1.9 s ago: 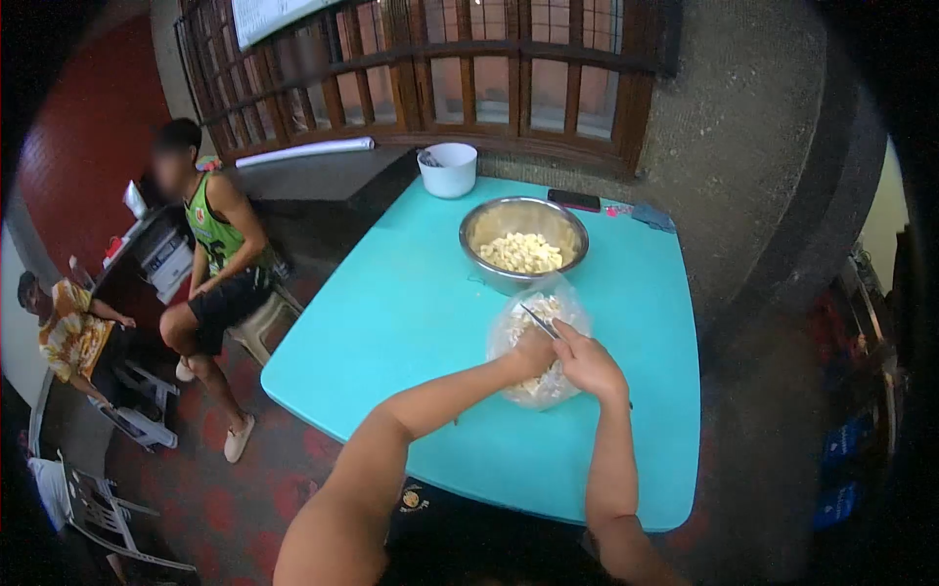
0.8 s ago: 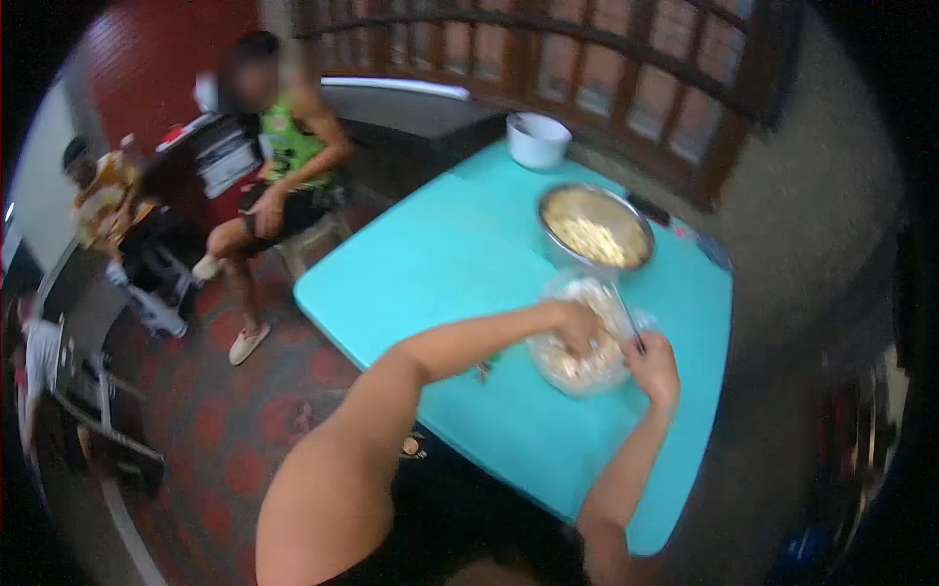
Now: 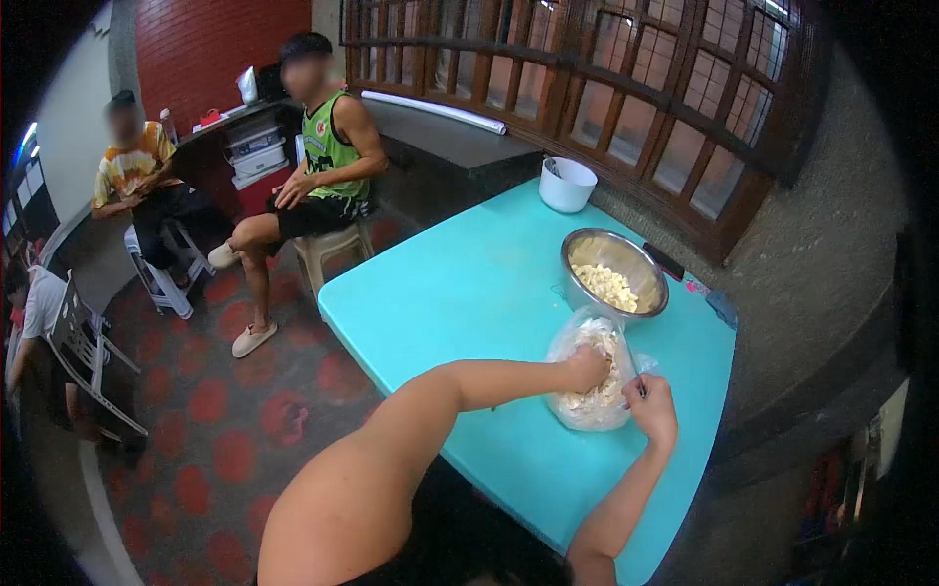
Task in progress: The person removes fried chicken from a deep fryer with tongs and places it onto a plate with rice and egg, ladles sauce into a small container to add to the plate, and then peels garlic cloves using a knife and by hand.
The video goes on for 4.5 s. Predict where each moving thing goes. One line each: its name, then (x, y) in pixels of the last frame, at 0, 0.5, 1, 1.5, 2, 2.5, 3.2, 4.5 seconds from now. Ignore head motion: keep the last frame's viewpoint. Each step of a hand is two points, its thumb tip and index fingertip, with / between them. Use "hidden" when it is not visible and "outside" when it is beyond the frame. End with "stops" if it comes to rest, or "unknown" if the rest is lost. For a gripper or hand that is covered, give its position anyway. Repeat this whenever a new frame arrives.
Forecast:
steel kitchen knife: (640, 384) (637, 380) (636, 376) (638, 380) (642, 379) (628, 373) (617, 360) hidden
left hand: (589, 385)/(594, 373) (588, 380)/(590, 374) (588, 378)/(593, 373) (595, 378)/(599, 370) (596, 380)/(605, 370) (597, 370)/(608, 361) (602, 359)/(607, 352) (597, 362)/(593, 357)
right hand: (629, 387)/(631, 395) (626, 386)/(629, 392) (626, 385)/(629, 388) (626, 388)/(628, 390) (628, 383)/(634, 374) (611, 370)/(617, 356) (606, 356)/(608, 350) (606, 357)/(606, 358)

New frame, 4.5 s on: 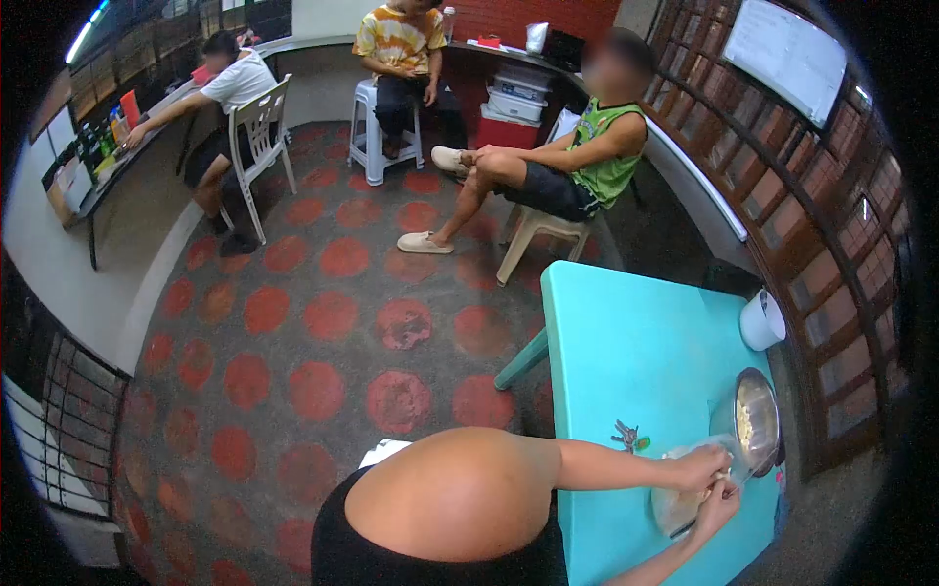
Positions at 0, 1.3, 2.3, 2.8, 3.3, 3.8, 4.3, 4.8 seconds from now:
steel kitchen knife: hidden (732, 504) (718, 491) (713, 493) (711, 494) (701, 502) (698, 493) (714, 518)
garlic clove: (722, 475) (731, 479) (732, 469) (726, 474) (728, 478) (724, 460) (729, 444) (722, 477)
left hand: (717, 480)/(718, 475) (731, 474)/(732, 478) (732, 468)/(731, 470) (724, 471)/(723, 470) (727, 476)/(728, 473) (723, 464)/(724, 464) (731, 446)/(729, 450) (721, 480)/(726, 479)
right hand: (719, 482)/(717, 482) (729, 482)/(734, 481) (722, 488)/(732, 475) (720, 486)/(723, 478) (725, 489)/(724, 482) (720, 495)/(717, 490) (712, 486)/(708, 478) (733, 512)/(722, 511)

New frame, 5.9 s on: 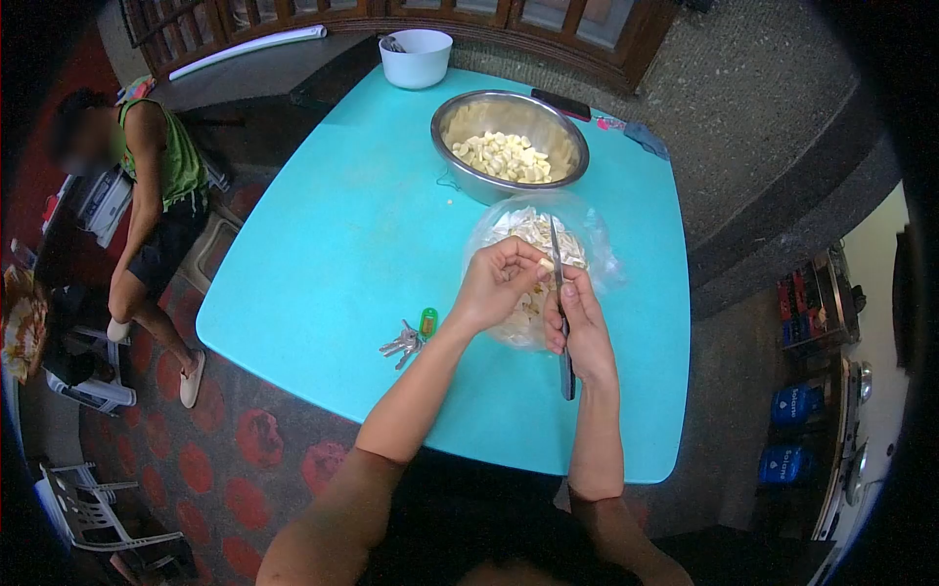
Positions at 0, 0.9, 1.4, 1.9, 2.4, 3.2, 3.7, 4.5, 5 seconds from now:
garlic clove: (546, 264) (546, 257) (548, 262) (537, 260) (539, 258) (540, 258) (540, 261) (542, 257) (523, 215)
left hand: (544, 271)/(543, 263) (548, 267)/(550, 251) (543, 267)/(550, 255) (539, 265)/(537, 251) (544, 267)/(544, 251) (542, 269)/(542, 256) (540, 269)/(536, 260) (544, 264)/(543, 251) (524, 219)/(522, 209)
right hand: (567, 279)/(550, 272) (562, 282)/(551, 270) (574, 280)/(560, 267) (573, 280)/(561, 258) (562, 285)/(548, 263) (563, 287)/(549, 263) (567, 285)/(555, 262) (569, 288)/(552, 267) (583, 285)/(570, 261)

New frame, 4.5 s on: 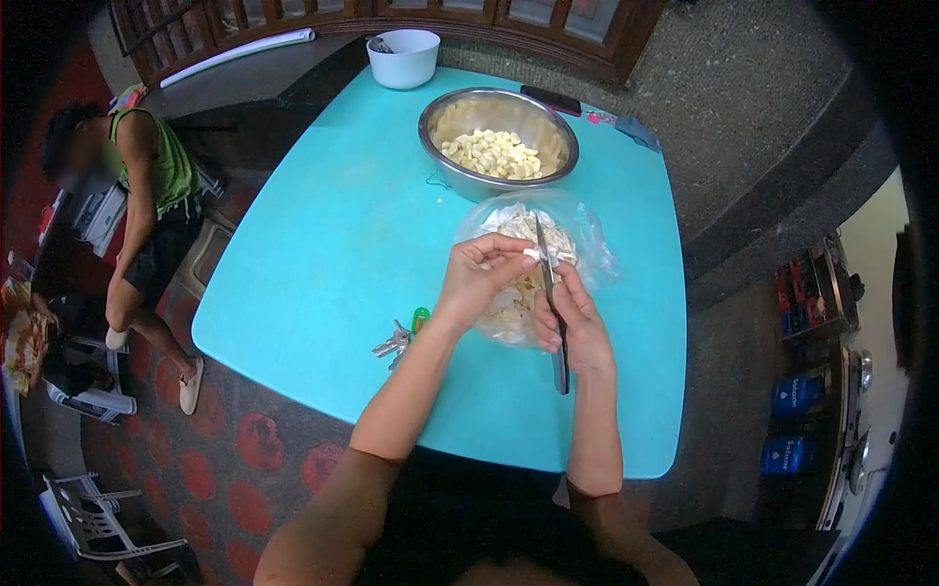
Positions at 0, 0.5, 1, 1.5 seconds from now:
garlic clove: (531, 253) (509, 212) hidden hidden
garlic clove: hidden (460, 233) (491, 240) (517, 246)
left hand: (533, 260)/(532, 247) (510, 216)/(509, 205) (522, 186)/(534, 177) (521, 243)/(534, 235)
right hand: (559, 284)/(541, 264) (573, 280)/(560, 257) (570, 276)/(544, 263) (571, 276)/(547, 274)

